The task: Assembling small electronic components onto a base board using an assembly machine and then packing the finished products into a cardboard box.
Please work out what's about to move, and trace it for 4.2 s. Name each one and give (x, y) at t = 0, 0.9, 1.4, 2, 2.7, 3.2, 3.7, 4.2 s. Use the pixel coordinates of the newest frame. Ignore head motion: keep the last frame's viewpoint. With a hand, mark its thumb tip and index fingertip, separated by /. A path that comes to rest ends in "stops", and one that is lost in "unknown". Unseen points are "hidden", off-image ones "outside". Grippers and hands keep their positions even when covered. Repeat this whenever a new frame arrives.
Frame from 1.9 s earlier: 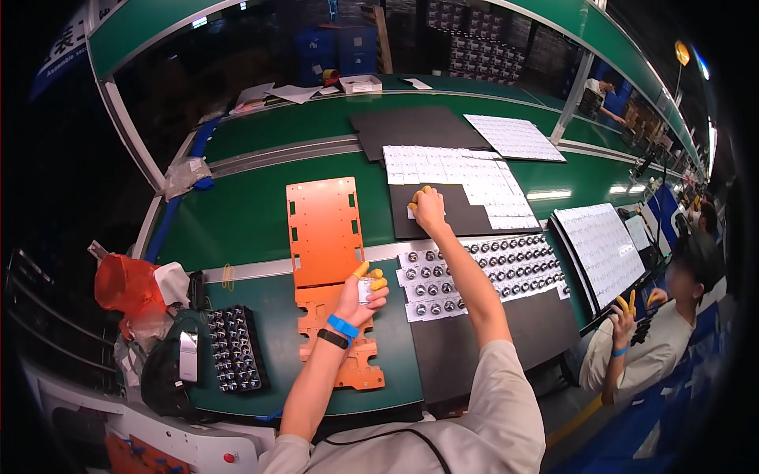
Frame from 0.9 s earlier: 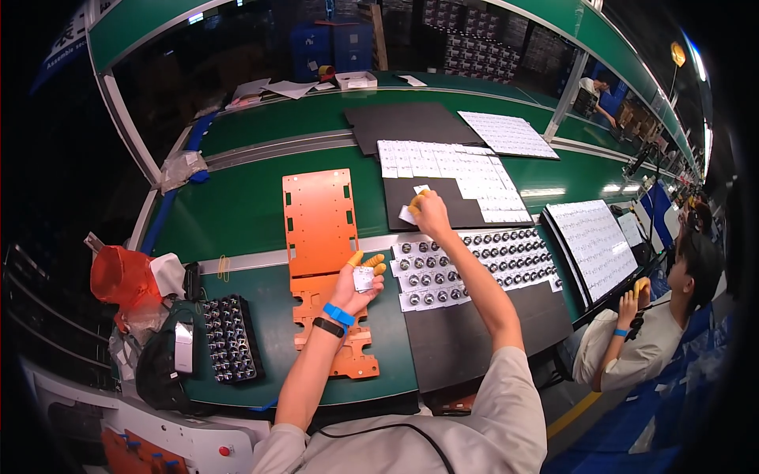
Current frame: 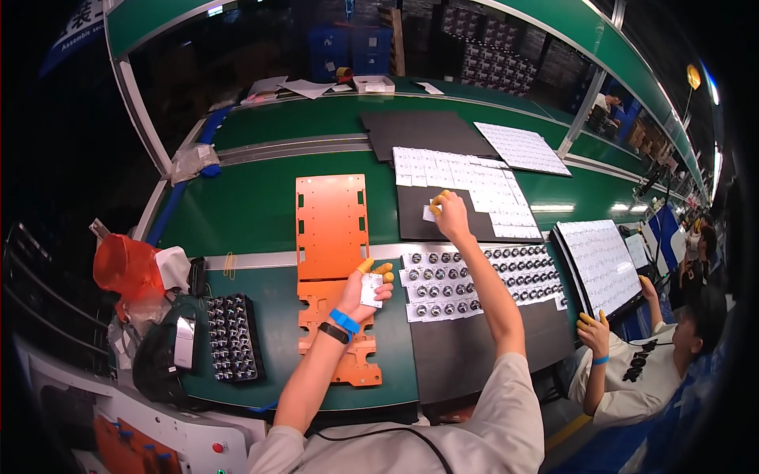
stack of small white circuit boards: (371, 289) (373, 294) (358, 320) (312, 397) (285, 431) (286, 428) (293, 426) (291, 408)
small white circuit board: (431, 213) (436, 210) (368, 274) (319, 380) (283, 420) (286, 417) (296, 413) (311, 401)
round black knob component: hidden hidden hidden hidden hidden (234, 365) (259, 376) (323, 386)
left hand: (367, 259)/(387, 266) (377, 262)/(385, 272) (340, 278)/(363, 281) (303, 367)/(320, 366) (278, 414)/(295, 399) (280, 412)/(290, 403) (283, 406)/(295, 394) (318, 414)/(306, 374)
right hand: (430, 208)/(431, 207) (441, 204)/(443, 204) (352, 275)/(354, 268) (326, 354)/(326, 345) (238, 377)/(241, 366) (238, 373)/(241, 364) (261, 388)/(265, 372) (331, 397)/(321, 381)

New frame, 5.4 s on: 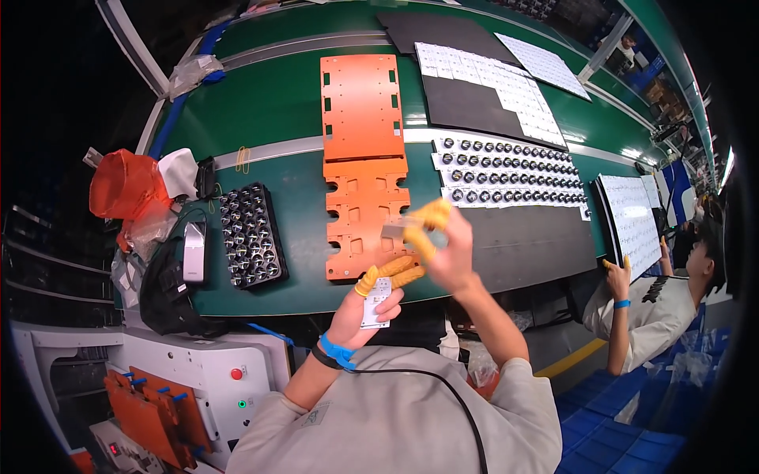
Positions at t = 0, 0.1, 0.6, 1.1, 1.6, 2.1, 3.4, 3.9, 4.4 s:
stack of small white circuit boards: (376, 305) (379, 310) (378, 315) (339, 317) (316, 331) (327, 317) (326, 290) (348, 281) (355, 297)
small white circuit board: (398, 228) (409, 185) (400, 183) stops
small white circuit board: hidden hidden hidden hidden (315, 318) (327, 302) (350, 274) (373, 264) (409, 211)
round black knob component: hidden hidden hidden hidden (245, 256) (283, 241) (362, 275) (383, 263) hidden
left hand: (369, 271)/(404, 266) (380, 276)/(412, 267) (383, 285)/(408, 278) (324, 308)/(345, 274) (295, 307)/(326, 296) (308, 293)/(335, 279) (358, 285)/(340, 250) (360, 269)/(366, 250) (346, 270)/(358, 247)
right hand: (406, 231)/(410, 221) (413, 191)/(422, 190) (405, 182)/(413, 189) (302, 228)/(314, 218) (250, 263)/(260, 251) (291, 250)/(297, 230) (375, 285)/(362, 260) (384, 271)/(380, 247) (414, 210)/(425, 219)

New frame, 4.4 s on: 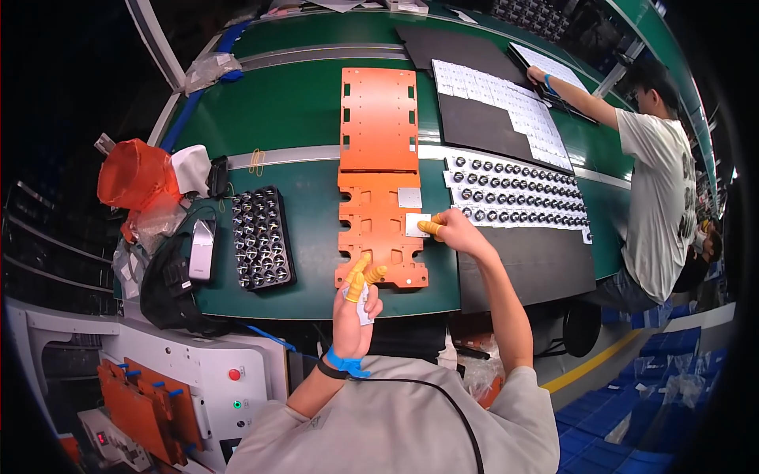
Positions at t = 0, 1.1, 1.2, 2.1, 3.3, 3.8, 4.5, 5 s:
stack of small white circuit boards: (362, 306) (309, 322) (306, 323) (344, 311) (350, 302) (348, 295) (360, 295) (371, 290)
small white circuit board: hidden hidden hidden (352, 305) (359, 279) (374, 288) (386, 282) (399, 277)
round black knob component: hidden hidden (246, 247) (320, 237) (376, 284) (384, 294) (393, 290) (402, 281)
left hand: (356, 279)/(368, 257) (295, 307)/(315, 290) (295, 311)/(310, 297) (338, 289)/(354, 282) (345, 273)/(361, 258) (365, 292)/(374, 262) (381, 287)/(383, 260) (384, 274)/(396, 264)
right hand: (422, 224)/(433, 234) (253, 258)/(266, 242) (249, 259)/(261, 244) (326, 245)/(334, 230) (385, 294)/(381, 273) (397, 303)/(388, 280) (401, 298)/(401, 284) (397, 297)/(407, 275)

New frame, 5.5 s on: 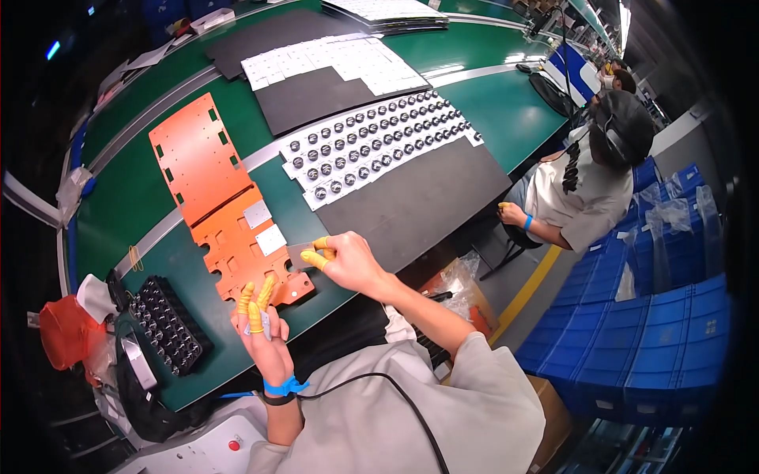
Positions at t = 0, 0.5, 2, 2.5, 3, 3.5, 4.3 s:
stack of small white circuit boards: (261, 325) (257, 334) (248, 356) (235, 392) (229, 389) (216, 387) (227, 381)
small white circuit board: (301, 256) (303, 262) (293, 261) (287, 268) stops
small white circuit board: hidden hidden hidden (232, 387) (230, 373) (228, 372) (241, 358)
round black knob component: hidden hidden hidden (168, 330) (164, 332) (237, 360) (244, 347)
left hand: (246, 308)/(249, 287) (241, 318)/(253, 298) (238, 342)/(239, 325) (224, 390)/(217, 362) (222, 382)/(219, 352) (239, 388)/(209, 341) (268, 365)/(225, 337)
right hand: (307, 253)/(315, 248) (308, 260)/(315, 261) (303, 254)/(318, 248) (171, 335)/(167, 321) (164, 337)/(161, 319) (249, 364)/(234, 351) (260, 346)/(235, 334)

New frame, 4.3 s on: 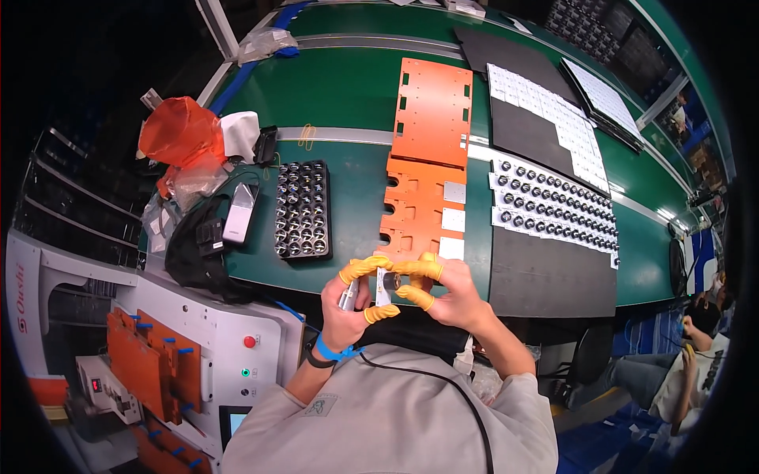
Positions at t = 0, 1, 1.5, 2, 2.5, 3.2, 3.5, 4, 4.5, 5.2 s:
stack of small white circuit boards: (349, 295) (371, 277) (401, 239) hidden hidden hidden (364, 243) (368, 307) (328, 318) (355, 290)
small white circuit board: (382, 287) (402, 266) (443, 233) (397, 184) stops
small white circuit board: hidden hidden hidden hidden hidden hidden hidden (371, 303) (329, 317) (362, 279)
round black knob component: (393, 281) (407, 262) hidden hidden hidden hidden hidden hidden hidden hidden
left hand: (401, 309)/(382, 261) (420, 277)/(400, 240) (429, 232)/(430, 225) (386, 186)/(379, 184) (385, 182)/(382, 179) (379, 198)/(380, 182) (370, 240)/(381, 206) (363, 294)/(391, 285) (319, 308)/(337, 299) (347, 263)/(385, 263)
right hand: (403, 290)/(397, 266) (416, 292)/(416, 257) (435, 238)/(442, 233) (457, 240)/(458, 218) (466, 249)/(463, 232) (449, 270)/(449, 252) (433, 269)/(431, 253) (381, 238)/(378, 221) (289, 206)/(297, 197) (329, 188)/(345, 177)

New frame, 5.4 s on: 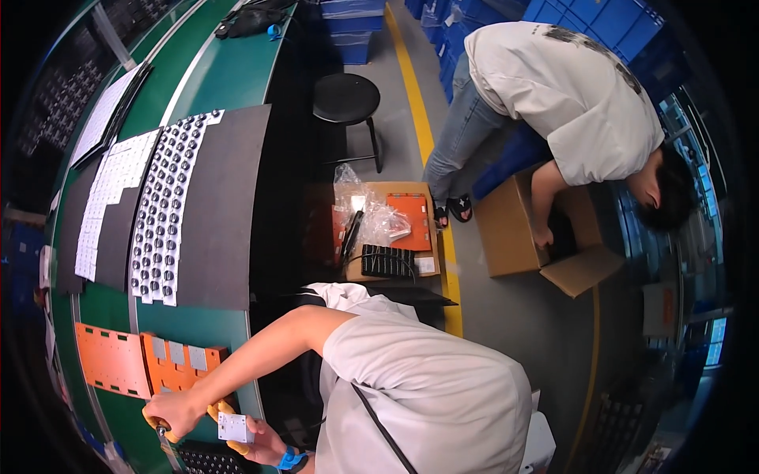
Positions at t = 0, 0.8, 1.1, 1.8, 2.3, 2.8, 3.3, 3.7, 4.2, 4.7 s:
stack of small white circuit boards: hidden hidden hidden (231, 399) (222, 385) (220, 397) (224, 393) (228, 391) (231, 383) (226, 387)
small white circuit board: (234, 428) (214, 392) (219, 392) (231, 393) (224, 359) (214, 368) (214, 366) (218, 361) (223, 355) (218, 359)
round black knob component: (161, 428) (140, 395) (162, 425) (199, 336) (239, 267) (201, 356) (209, 358) (211, 354) stops
left hand: (225, 443)/(217, 413) (205, 400)/(200, 378) (218, 410)/(210, 390) (224, 408)/(213, 383) (236, 369)/(204, 351) (233, 375)/(193, 366) (227, 363)/(192, 363) (233, 361)/(199, 361) (238, 355)/(202, 355) (225, 361)/(207, 356)
right hand: (173, 439)/(163, 428) (150, 417)/(142, 406) (171, 446)/(164, 437) (310, 247)/(303, 242) (239, 272)/(230, 262) (208, 357)/(189, 349) (216, 358)/(200, 349) (217, 354)/(206, 346) (222, 347)/(212, 341) (233, 355)/(208, 348)

